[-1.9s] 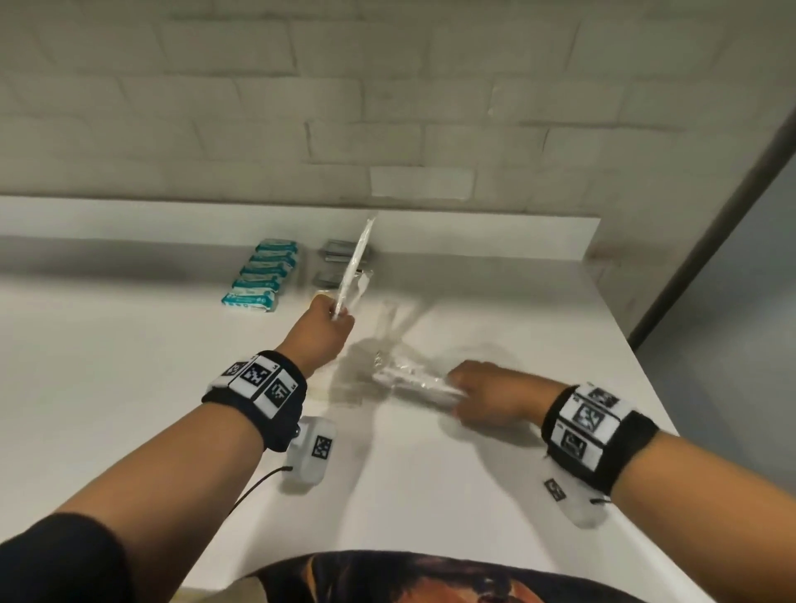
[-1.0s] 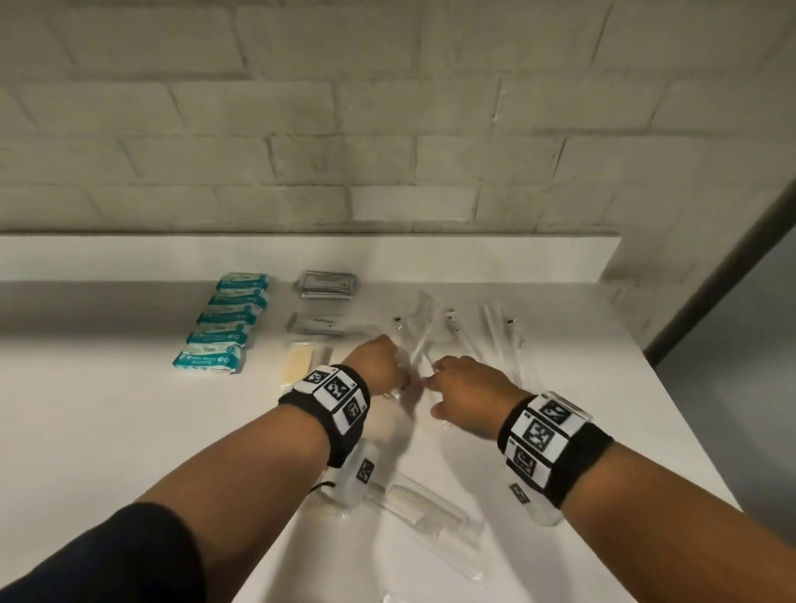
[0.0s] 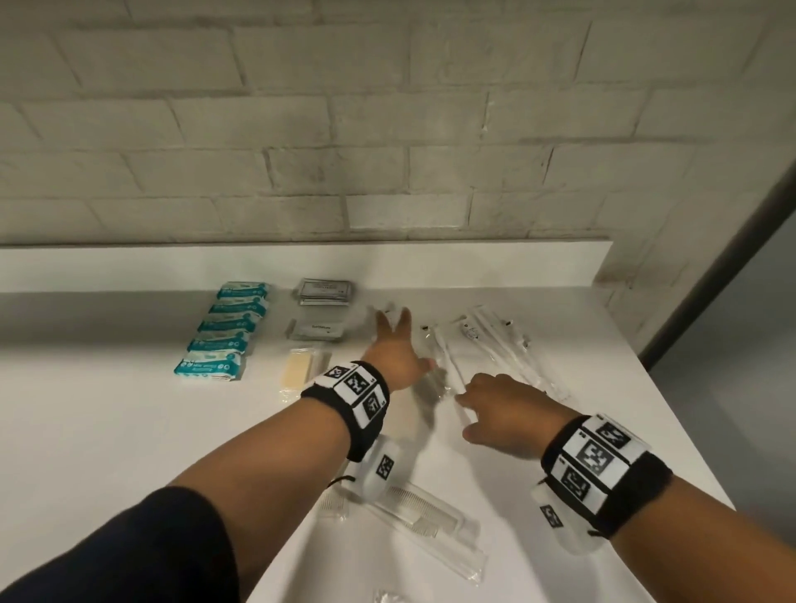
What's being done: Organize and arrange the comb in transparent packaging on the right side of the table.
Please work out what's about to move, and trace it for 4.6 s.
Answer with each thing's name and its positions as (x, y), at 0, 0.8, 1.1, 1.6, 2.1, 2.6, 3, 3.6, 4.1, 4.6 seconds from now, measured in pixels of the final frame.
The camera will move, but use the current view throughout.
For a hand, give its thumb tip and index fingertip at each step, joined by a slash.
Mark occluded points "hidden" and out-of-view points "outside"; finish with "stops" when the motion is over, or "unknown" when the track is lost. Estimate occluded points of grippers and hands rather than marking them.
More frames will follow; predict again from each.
wrapped white toothbrush: hidden (398, 313) (382, 310) stops
wrapped white toothbrush: (445, 361) (437, 357) (435, 356) (393, 312) (393, 305) stops
wrapped white toothbrush: hidden hidden hidden hidden (475, 319) (448, 321) (428, 304) (420, 317) (407, 306) (409, 306)
wrapped white toothbrush: hidden hidden hidden hidden hidden hidden (490, 320) (490, 320) (490, 320) (503, 331)
left hand: (432, 363)/(400, 305) (386, 354)/(361, 317) (407, 360)/(396, 341) (388, 357)/(387, 342) (422, 375)/(412, 327) (420, 373)/(410, 329) (414, 374)/(404, 331) (426, 389)/(407, 326) (427, 390)/(413, 327) (432, 385)/(428, 338)
right hand: (464, 426)/(455, 396) (459, 395)/(444, 365) (454, 396)/(446, 364) (415, 361)/(409, 333) (497, 361)/(495, 344) (466, 335)/(464, 333) (442, 346)/(434, 345) (430, 328)/(425, 305) (429, 344)/(419, 313) (516, 361)/(530, 348)

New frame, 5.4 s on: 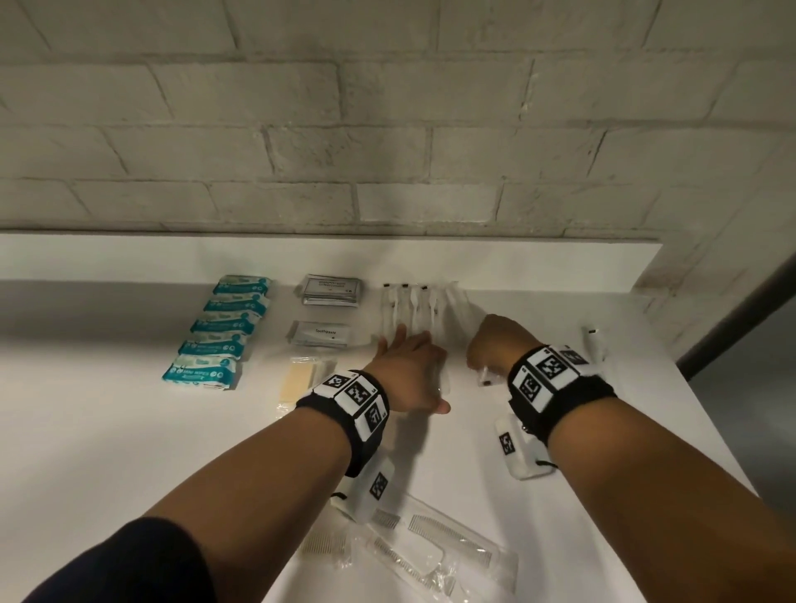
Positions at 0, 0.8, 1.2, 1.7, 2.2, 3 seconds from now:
wrapped white toothbrush: (468, 323) (454, 335) (450, 329) (447, 321) stops
wrapped white toothbrush: (597, 348) (597, 348) (597, 348) (575, 361) (469, 331) (467, 329)
left hand: (447, 409)/(445, 353) (448, 409)/(445, 350) (449, 410)/(456, 336) (443, 397)/(465, 351) (451, 399)/(463, 349) (452, 361)/(414, 314)
right hand: (483, 361)/(486, 351) (467, 337)/(483, 323) (476, 344)/(478, 322) (569, 382)/(584, 382) (478, 334)/(478, 321) (467, 363)/(464, 324)

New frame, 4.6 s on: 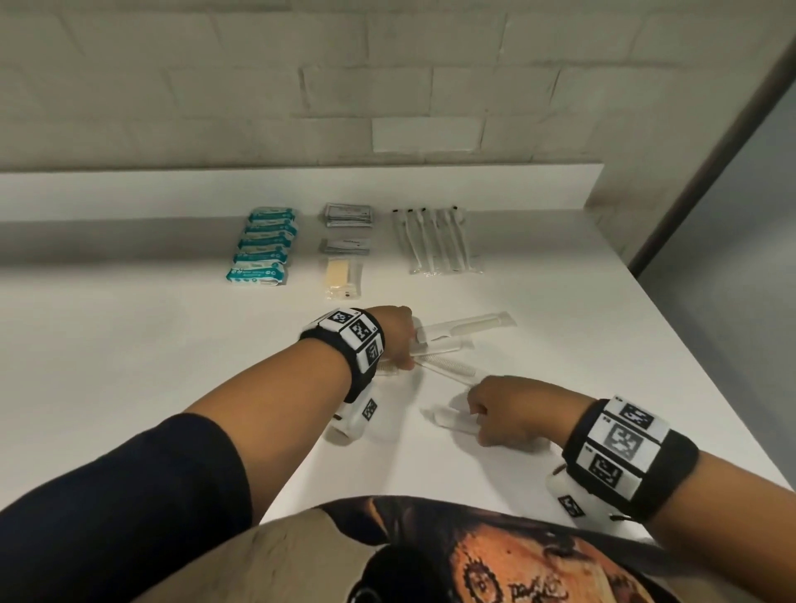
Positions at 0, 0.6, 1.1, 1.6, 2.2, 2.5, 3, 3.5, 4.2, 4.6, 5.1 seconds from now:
comb in clear wrapper: hidden (426, 350) (378, 360) (376, 360) (494, 334) (530, 327) (560, 229) (513, 239) hidden hidden hidden
comb in clear wrapper: hidden hidden (378, 340) (380, 339) (532, 318) (587, 307) (609, 261) (580, 241) (555, 229) (570, 214) (570, 214)
comb in clear wrapper: hidden hidden hidden hidden hidden hidden hidden hidden hidden (568, 298) (606, 194)
comb in clear wrapper: (466, 327) (469, 314) (438, 334) (444, 338) (598, 348) stops
left hand: (413, 361)/(410, 333) (413, 364)/(407, 336) (363, 380)/(358, 341) (365, 385)/(361, 342) (495, 363)/(478, 327) (535, 339)/(515, 334) (549, 237)/(551, 239) (521, 251)/(521, 244) (529, 266)/(513, 254) (528, 264)/(511, 252) (532, 265)/(516, 244)
right hand: (484, 431)/(484, 421) (479, 404)/(478, 376) (482, 337)/(470, 316) (473, 362)/(478, 330) (586, 315)/(594, 301) (587, 305)/(587, 299) (578, 266)/(570, 258) (564, 261)/(548, 235) (537, 247)/(529, 227) (549, 313)/(536, 295) (622, 191)/(612, 190)

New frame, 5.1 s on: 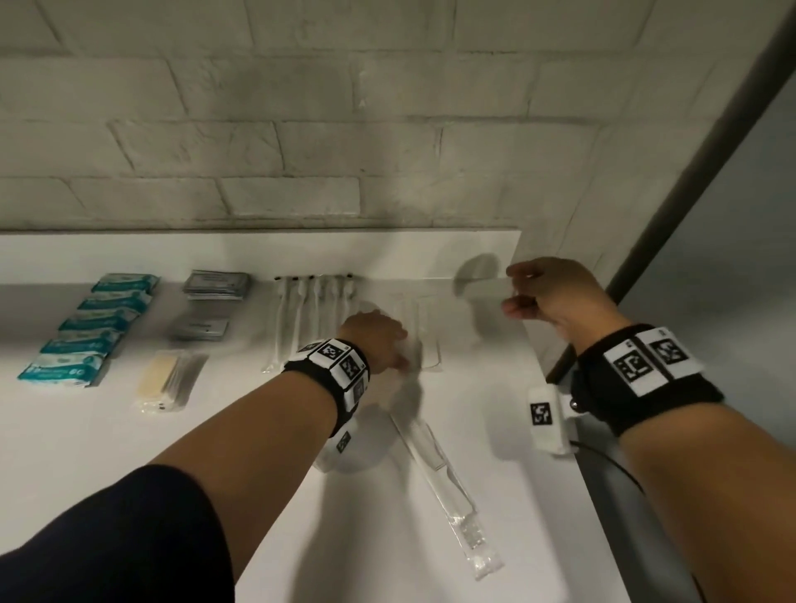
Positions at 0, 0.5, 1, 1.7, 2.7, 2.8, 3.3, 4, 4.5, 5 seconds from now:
comb in clear wrapper: (488, 290) (475, 334) (436, 325) (453, 320) stops
comb in clear wrapper: (433, 466) (433, 466) (433, 466) (423, 445) (487, 349) (485, 343) (470, 332) (488, 315) stops
comb in clear wrapper: (463, 522) (463, 522) (463, 522) (463, 522) (463, 522) (463, 522) (463, 522) (457, 414) (511, 285) (502, 333)
left hand: (415, 363)/(407, 330) (434, 363)/(424, 341) (431, 362)/(419, 336) (434, 365)/(426, 333) (444, 344)/(439, 323) (458, 347)/(450, 327) (455, 358)/(444, 336) (455, 354)/(441, 338) (459, 357)/(441, 339) (485, 353)/(472, 329)
right hand: (517, 281)/(509, 276) (474, 340)/(483, 323) (459, 358)/(443, 319) (416, 441)/(427, 415) (492, 348)/(480, 318) (491, 358)/(475, 320) (463, 348)/(476, 337) (466, 418)/(446, 409) (532, 297)/(541, 297) (509, 359)/(496, 330)

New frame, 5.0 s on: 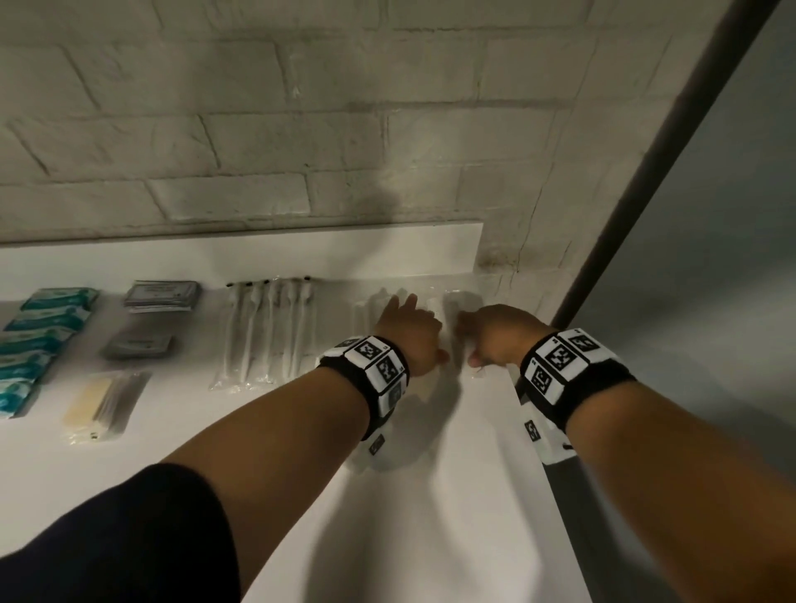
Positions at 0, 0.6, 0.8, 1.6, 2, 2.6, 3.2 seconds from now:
comb in clear wrapper: (465, 333) (472, 331) (462, 330) (461, 308) stops
left hand: (449, 355)/(436, 329) (450, 352)/(440, 323) (422, 346)/(418, 319) (393, 347)/(394, 323) (382, 353)/(388, 321) (350, 362)/(358, 325) (407, 371)/(425, 344)
right hand: (473, 359)/(461, 329) (479, 357)/(464, 311) (462, 359)/(443, 315) (452, 356)/(423, 331) (441, 366)/(414, 348) (397, 379)/(386, 346) (440, 368)/(438, 353)

